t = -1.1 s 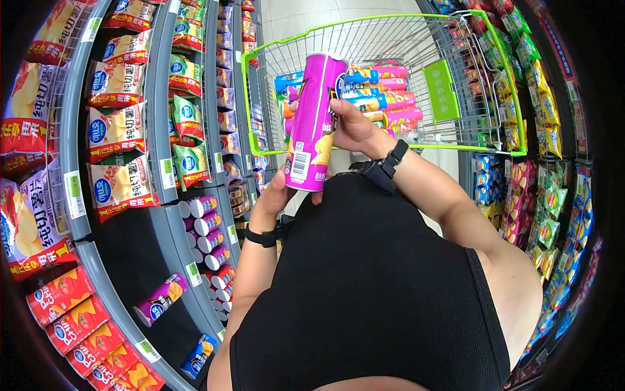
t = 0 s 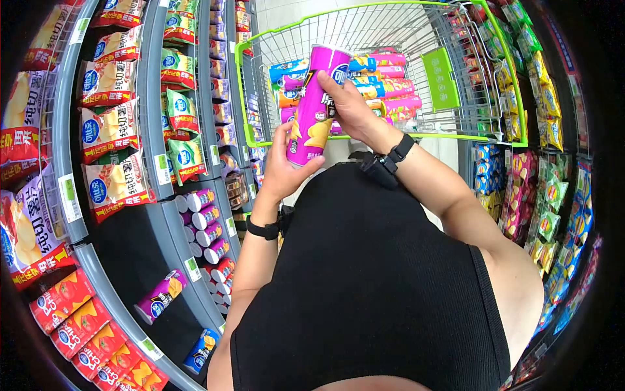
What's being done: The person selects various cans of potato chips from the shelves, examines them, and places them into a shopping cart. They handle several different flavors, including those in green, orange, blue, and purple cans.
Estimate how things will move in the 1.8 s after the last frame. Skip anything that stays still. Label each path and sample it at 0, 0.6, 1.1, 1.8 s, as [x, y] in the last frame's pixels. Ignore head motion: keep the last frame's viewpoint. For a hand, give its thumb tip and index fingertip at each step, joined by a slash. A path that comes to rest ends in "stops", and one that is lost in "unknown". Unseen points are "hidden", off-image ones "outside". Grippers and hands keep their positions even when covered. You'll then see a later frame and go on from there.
left hand: [322, 157]/[299, 126] [324, 161]/[309, 126] [309, 169]/[319, 131] [340, 178]/[303, 131]
right hand: [321, 73]/[309, 78] [314, 79]/[308, 75] [334, 63]/[293, 71] [347, 65]/[294, 72]

